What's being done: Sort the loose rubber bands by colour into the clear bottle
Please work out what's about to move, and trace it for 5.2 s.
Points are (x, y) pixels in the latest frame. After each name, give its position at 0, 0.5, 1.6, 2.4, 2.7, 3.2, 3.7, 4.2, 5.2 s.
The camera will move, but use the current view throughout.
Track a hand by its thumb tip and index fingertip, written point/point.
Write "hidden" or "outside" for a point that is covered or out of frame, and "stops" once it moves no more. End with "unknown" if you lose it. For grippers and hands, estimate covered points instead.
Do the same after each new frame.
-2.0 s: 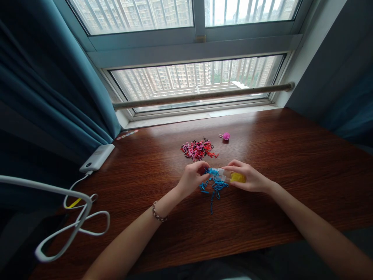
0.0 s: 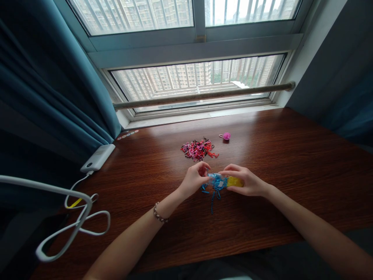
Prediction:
clear plastic bottle: (224, 181) (222, 171) (178, 165) (192, 170) (191, 170) (190, 170) (193, 172) (196, 176) (192, 170)
bunch of blue rubber bands: (214, 186) (214, 186) (204, 185) (216, 188) (215, 188) (213, 188) (211, 173) (208, 174) (196, 169)
left hand: (213, 177)/(211, 170) (219, 181)/(218, 167) (182, 170)/(177, 161) (188, 177)/(188, 166) (188, 177)/(188, 166) (188, 176)/(189, 165) (189, 178)/(191, 167) (193, 181)/(196, 171) (189, 177)/(187, 166)
right hand: (230, 189)/(220, 174) (230, 180)/(224, 166) (201, 191)/(198, 180) (217, 182)/(214, 177) (215, 188)/(214, 178) (214, 189)/(211, 187) (211, 174)/(210, 173) (211, 174)/(211, 173) (215, 171)/(211, 163)

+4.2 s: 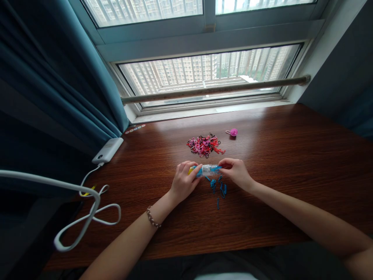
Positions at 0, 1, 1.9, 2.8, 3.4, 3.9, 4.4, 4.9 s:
clear plastic bottle: (203, 170) (199, 165) (188, 162) (189, 162) (197, 167) (204, 172) stops
bunch of blue rubber bands: (215, 169) (203, 164) (189, 165) (190, 165) (191, 168) (199, 174) stops
left hand: (200, 176)/(203, 165) (196, 172)/(194, 161) (193, 169)/(188, 159) (193, 170)/(188, 160) (196, 172)/(195, 162) (201, 178)/(204, 167) stops
right hand: (218, 169)/(218, 168) (223, 166)/(219, 158) (215, 209)/(213, 196) (227, 196)/(218, 190) (221, 180)/(221, 180) (218, 171)/(220, 170) (218, 169)/(217, 163) (219, 172)/(216, 162)

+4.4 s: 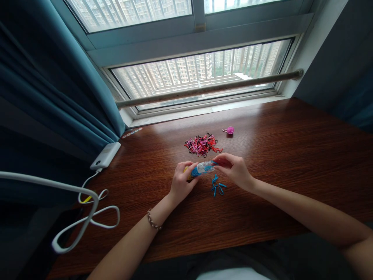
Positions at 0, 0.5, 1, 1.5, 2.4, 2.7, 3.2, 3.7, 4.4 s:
clear plastic bottle: (200, 169) (201, 170) (186, 161) (187, 160) (202, 170) (200, 169) (188, 163) (190, 162) (191, 162)
bunch of blue rubber bands: (195, 171) (196, 172) (187, 164) (187, 164) (196, 172) (196, 171) (188, 166) stops
left hand: (197, 176)/(199, 164) (199, 177)/(200, 165) (191, 169)/(187, 161) (190, 168)/(186, 160) (199, 176)/(199, 165) (198, 176)/(199, 165) (191, 170)/(184, 161) stops
right hand: (215, 167)/(214, 162) (216, 170)/(213, 160) (215, 170)/(216, 165) (217, 193)/(214, 192) (216, 167)/(215, 166) (218, 166)/(215, 164) (224, 169)/(220, 169) (226, 198)/(219, 187) (219, 194)/(217, 196)

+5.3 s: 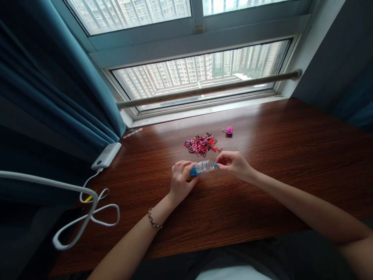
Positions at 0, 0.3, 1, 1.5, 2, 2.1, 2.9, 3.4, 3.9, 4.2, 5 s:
clear plastic bottle: (199, 168) (201, 170) (196, 168) (215, 155) (252, 129) stops
bunch of blue rubber bands: (194, 171) (196, 172) (196, 169) (213, 157) (251, 131) stops
left hand: (197, 174)/(197, 164) (198, 176)/(198, 166) (197, 176)/(194, 165) (205, 182)/(201, 165) (196, 174)/(196, 162) (196, 174)/(195, 162) (193, 159)/(194, 151) (196, 154)/(196, 147) (193, 151)/(194, 146) (191, 149)/(193, 147) (188, 148)/(189, 146)
right hand: (216, 166)/(217, 165) (215, 167)/(214, 166) (216, 165)/(214, 157) (216, 160)/(217, 150) (249, 129)/(257, 125) (248, 130)/(259, 125) (226, 154)/(220, 149) (224, 157)/(217, 152) (224, 154)/(219, 156) (218, 152)/(214, 152) (216, 146)/(212, 146)

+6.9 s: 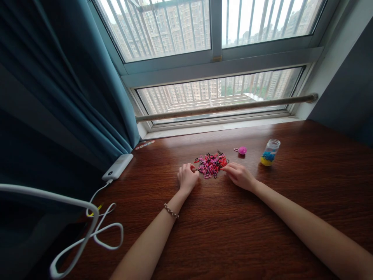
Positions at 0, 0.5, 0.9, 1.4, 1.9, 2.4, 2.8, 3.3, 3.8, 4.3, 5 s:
black rubber band: hidden (196, 166) (214, 183) (216, 189) (215, 193) stops
black rubber band: hidden hidden (223, 170) (222, 172) (217, 187) (221, 203) stops
black rubber band: hidden hidden hidden hidden hidden hidden (197, 159) (213, 176) (229, 199) stops
left hand: (195, 171)/(195, 169) (196, 165)/(197, 167) (214, 179)/(215, 180) (217, 183)/(218, 188) (196, 164)/(197, 163) (198, 165)/(200, 160) (195, 164)/(198, 160) (212, 177)/(214, 177) (197, 165)/(197, 167) (199, 168)/(203, 167) (199, 167)/(200, 166)
right hand: (228, 173)/(221, 171) (221, 181)/(215, 182) (225, 173)/(223, 173) (225, 172)/(222, 173) (221, 182)/(216, 183) (220, 164)/(215, 156) (218, 165)/(213, 157) (228, 154)/(221, 152) (232, 152)/(225, 158) (230, 153)/(227, 160) (224, 160)/(219, 163)

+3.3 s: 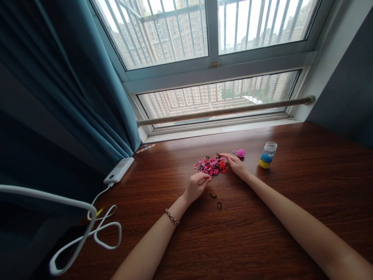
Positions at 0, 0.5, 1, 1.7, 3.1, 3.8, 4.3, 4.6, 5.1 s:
black rubber band: (212, 179) (227, 202) stops
black rubber band: hidden hidden hidden (198, 169) (230, 214) stops
left hand: (210, 180)/(212, 180) (195, 168)/(196, 170) (198, 171)/(202, 170) (198, 170)/(199, 169) (198, 170)/(199, 172) (199, 170)/(199, 172) (197, 172)/(198, 171) (197, 174)/(198, 174) (200, 173)/(201, 174)
right hand: (226, 157)/(220, 155) (230, 155)/(224, 161) (228, 156)/(225, 163) (222, 163)/(218, 166) (220, 165)/(216, 160) (221, 166)/(216, 160) (229, 155)/(224, 171) (231, 154)/(224, 166) (231, 154)/(225, 165)

